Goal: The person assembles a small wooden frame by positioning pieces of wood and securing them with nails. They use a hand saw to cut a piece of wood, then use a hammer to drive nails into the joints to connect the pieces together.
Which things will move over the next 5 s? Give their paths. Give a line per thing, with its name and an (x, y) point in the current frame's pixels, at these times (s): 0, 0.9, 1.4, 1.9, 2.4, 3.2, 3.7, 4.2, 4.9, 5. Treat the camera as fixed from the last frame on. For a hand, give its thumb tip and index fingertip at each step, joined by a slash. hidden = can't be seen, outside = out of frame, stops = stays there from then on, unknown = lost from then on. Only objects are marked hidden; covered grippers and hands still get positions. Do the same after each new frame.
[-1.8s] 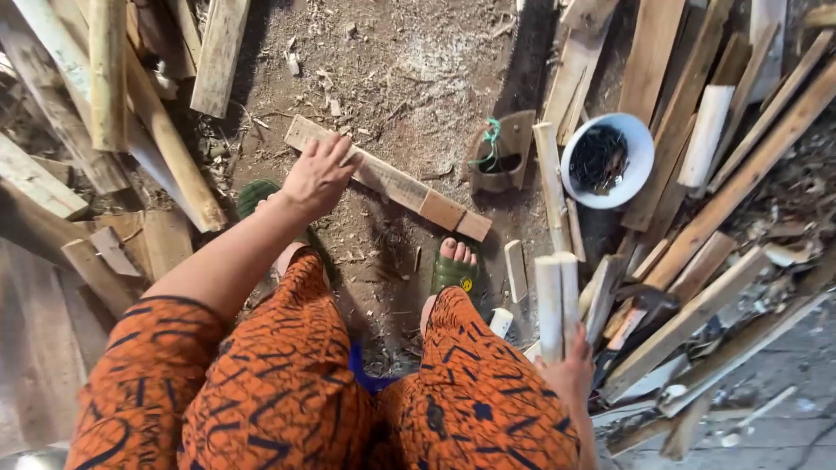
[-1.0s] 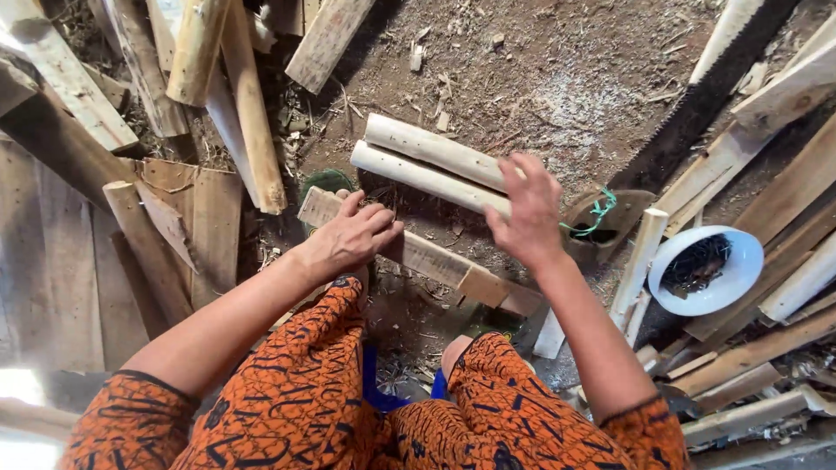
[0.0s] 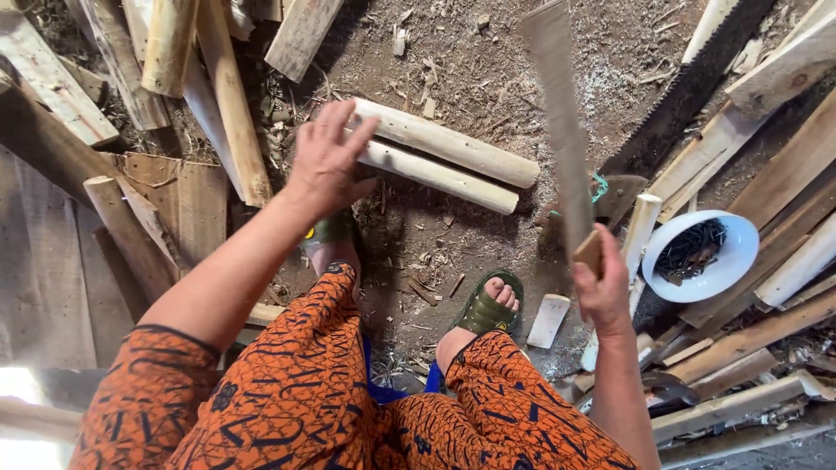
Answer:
flat wooden plank with a small block on one end: (566, 150) (570, 174) (540, 183) (539, 164) (584, 143) (601, 152) (561, 174) (471, 166) (399, 134) (406, 145)
pale round wooden stick: (444, 141) (444, 148) (452, 147) (445, 141) (449, 79) (455, 102) (430, 166) (376, 140) (388, 132) (388, 132)
pale round wooden stick: (428, 175) (428, 175) (428, 175) (428, 175) (428, 175) (461, 162) (448, 211) stops
left hand: (371, 177)/(377, 119) (372, 134)/(368, 118) (352, 128)/(397, 88) (380, 138)/(373, 99) (374, 111)/(350, 86) (409, 199)/(391, 184) (416, 238)/(421, 181) (387, 159)/(370, 95) (290, 103)/(291, 122) (295, 112)/(298, 128)
right hand: (572, 267)/(590, 224) (555, 267)/(580, 236) (532, 270)/(555, 234) (534, 259)/(572, 222) (562, 260)/(593, 227) (555, 264)/(594, 237) (539, 271)/(581, 240) (498, 250)/(528, 209) (474, 244)/(471, 225) (451, 241)/(458, 203)

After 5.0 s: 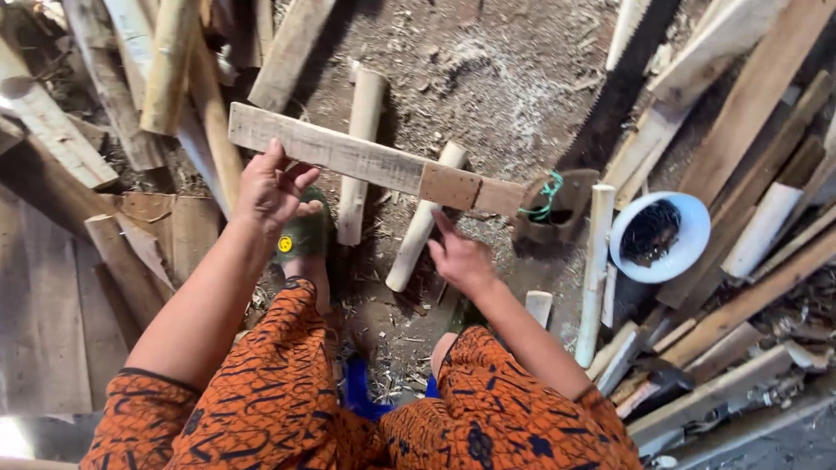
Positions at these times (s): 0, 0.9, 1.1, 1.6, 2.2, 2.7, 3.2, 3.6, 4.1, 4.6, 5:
flat wooden plank with a small block on one end: (379, 162) (423, 158) (413, 159) (429, 175) (420, 150) (424, 156) (412, 154) (415, 161) (420, 134) (427, 136) (427, 136)
pale round wooden stick: (361, 154) (361, 154) (361, 154) (338, 143) (336, 137) (332, 135) (336, 135) (339, 137) (325, 117) (328, 129) (328, 129)
pale round wooden stick: (426, 217) (506, 217) stops
left hand: (279, 141)/(282, 155) (358, 153)/(347, 158) (370, 203)/(342, 175) (340, 181)/(326, 150) (346, 182)/(318, 138) (322, 154)/(293, 101) (314, 107)/(302, 85) (354, 178)/(294, 118) (328, 160)/(311, 99) (342, 299)/(340, 259) (345, 324)/(338, 293)
right hand: (429, 246)/(432, 211) (506, 195)/(521, 149) (500, 199)/(498, 160) (503, 227)/(507, 193) (499, 205)/(495, 180) (501, 207)/(497, 173) (514, 184)/(513, 177) (490, 204)/(481, 162) (498, 188)/(491, 147) (444, 318)/(430, 304) (507, 307)/(501, 283)

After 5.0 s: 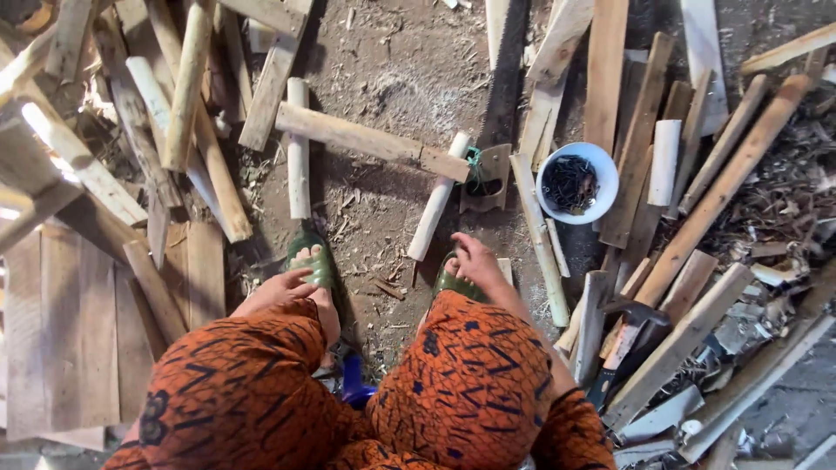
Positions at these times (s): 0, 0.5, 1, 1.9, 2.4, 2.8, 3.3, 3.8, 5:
hand saw with a wooden handle and green string: (503, 98) (503, 98) (487, 65) (403, 28) stops
left hand: (321, 287)/(317, 271) (307, 176)/(281, 131) (303, 193)/(279, 157) (295, 207)/(275, 180) (289, 179)/(258, 144) (302, 149)/(274, 121) (297, 144)/(277, 120) (292, 142)/(265, 108) (294, 212)/(269, 178)
right hand: (456, 256)/(447, 239) (467, 220)/(470, 198) (481, 174)/(479, 153) (419, 181)/(402, 151) (419, 184)/(402, 151) (462, 203)/(478, 186) (456, 185)/(458, 179) (450, 181)/(466, 164) (439, 187)/(428, 150)

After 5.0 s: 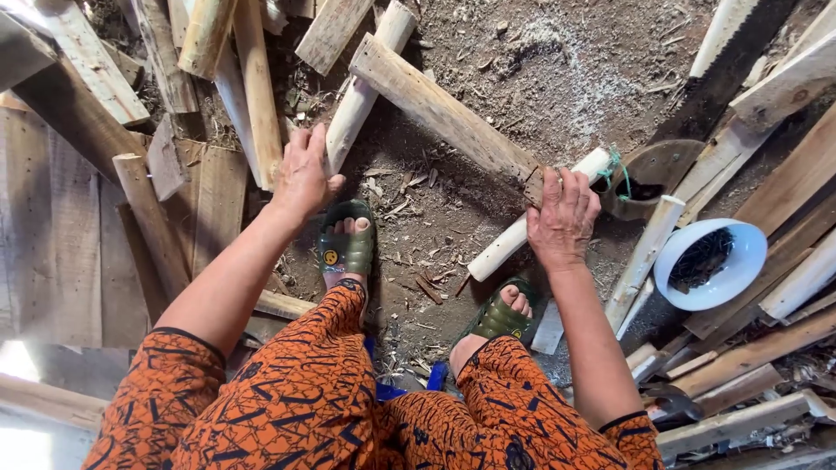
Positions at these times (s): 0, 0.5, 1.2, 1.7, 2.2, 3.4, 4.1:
flat wooden plank with a small block on one end: (464, 128) (414, 187) (411, 190) (419, 199) (431, 179) (472, 138) (458, 152)
left hand: (342, 183)/(320, 125) (322, 183)/(309, 166) (323, 179)/(311, 168) (334, 145)/(326, 122) (331, 132)/(329, 107) (366, 134)/(341, 66) (356, 124)/(363, 81)
right hand: (534, 211)/(548, 169) (492, 241)/(495, 214) (484, 254)/(486, 220) (521, 270)/(545, 246) (543, 253)/(537, 242) (549, 246)/(571, 235) (544, 211)/(553, 187)

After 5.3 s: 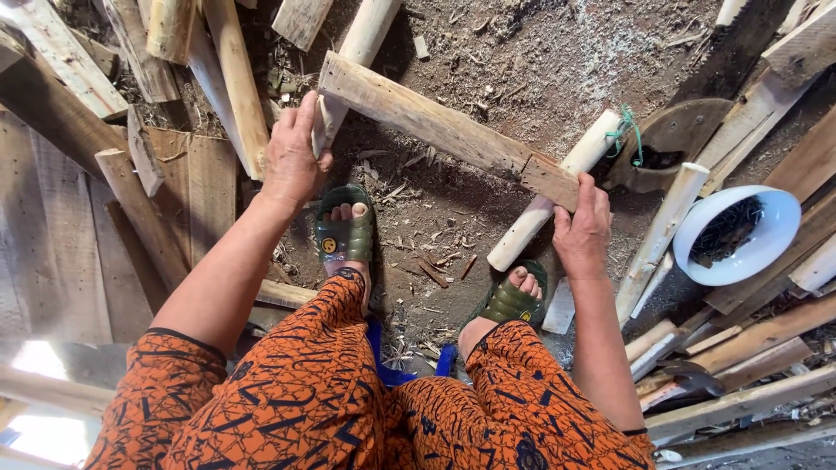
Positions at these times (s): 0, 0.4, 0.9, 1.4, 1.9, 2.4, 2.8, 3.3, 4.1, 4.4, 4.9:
flat wooden plank with a small block on one end: (451, 133) (445, 135) (441, 153) (435, 154) (435, 154) (439, 159) (440, 165) (447, 170) (461, 167) stops
pale round wooden stick: (555, 191) (555, 191) (555, 191) (555, 191) (555, 191) (543, 172) (558, 176) (560, 180) (586, 201) stops
small metal nail: hidden hidden hidden hidden hidden hidden hidden hidden hidden (731, 243) (771, 271)
left hand: (322, 154)/(308, 90) (320, 100)/(314, 46) (345, 143)/(296, 65) (329, 139)/(298, 81) (398, 192)/(426, 163) (513, 220)/(544, 206) (512, 216)/(536, 208) (518, 217)/(538, 211) (442, 261)/(463, 220) (446, 262)/(465, 222) (470, 269)/(486, 233)
right hand: (557, 208)/(583, 173) (549, 217)/(573, 187) (541, 233)/(575, 200) (549, 257)/(563, 233) (607, 274)/(608, 258) (487, 245)/(515, 234) (501, 245)/(528, 237) (504, 251)/(529, 238) (699, 232)/(726, 226) (740, 245)/(734, 236) (771, 272)/(771, 251)

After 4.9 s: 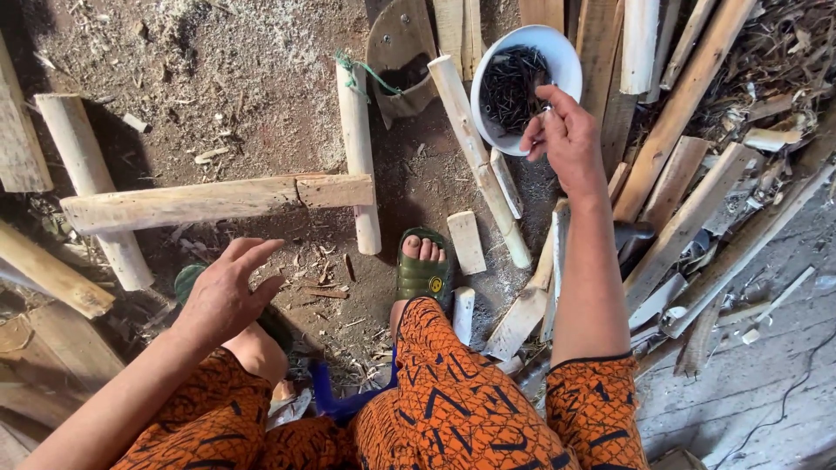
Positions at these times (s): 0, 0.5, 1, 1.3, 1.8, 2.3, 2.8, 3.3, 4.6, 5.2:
claw hammer with a black grip: (627, 248) (627, 248) (627, 248) (627, 248) (627, 248) (627, 248) (627, 248) (627, 248) (627, 248) (604, 286)
small metal nail: (546, 110) (542, 109) (538, 109) (535, 109) (356, 286) (360, 200) (351, 188) (359, 187) hidden hidden
left hand: (283, 282)/(282, 241) (285, 275)/(287, 237) (275, 276)/(278, 236) (280, 277)/(283, 240) (359, 298)/(361, 270) (356, 197)/(360, 194) (349, 191)/(349, 191) (357, 186)/(361, 185) (357, 183)/(362, 184) (364, 190)/(366, 190)
right hand: (545, 112)/(534, 93) (536, 101)/(527, 93) (517, 96)/(519, 99) (539, 101)/(531, 100) (356, 286)/(344, 284) (372, 207)/(383, 177) (383, 210)/(378, 183) (383, 219)/(381, 181) (506, 301)/(515, 283) (595, 291)/(617, 270)

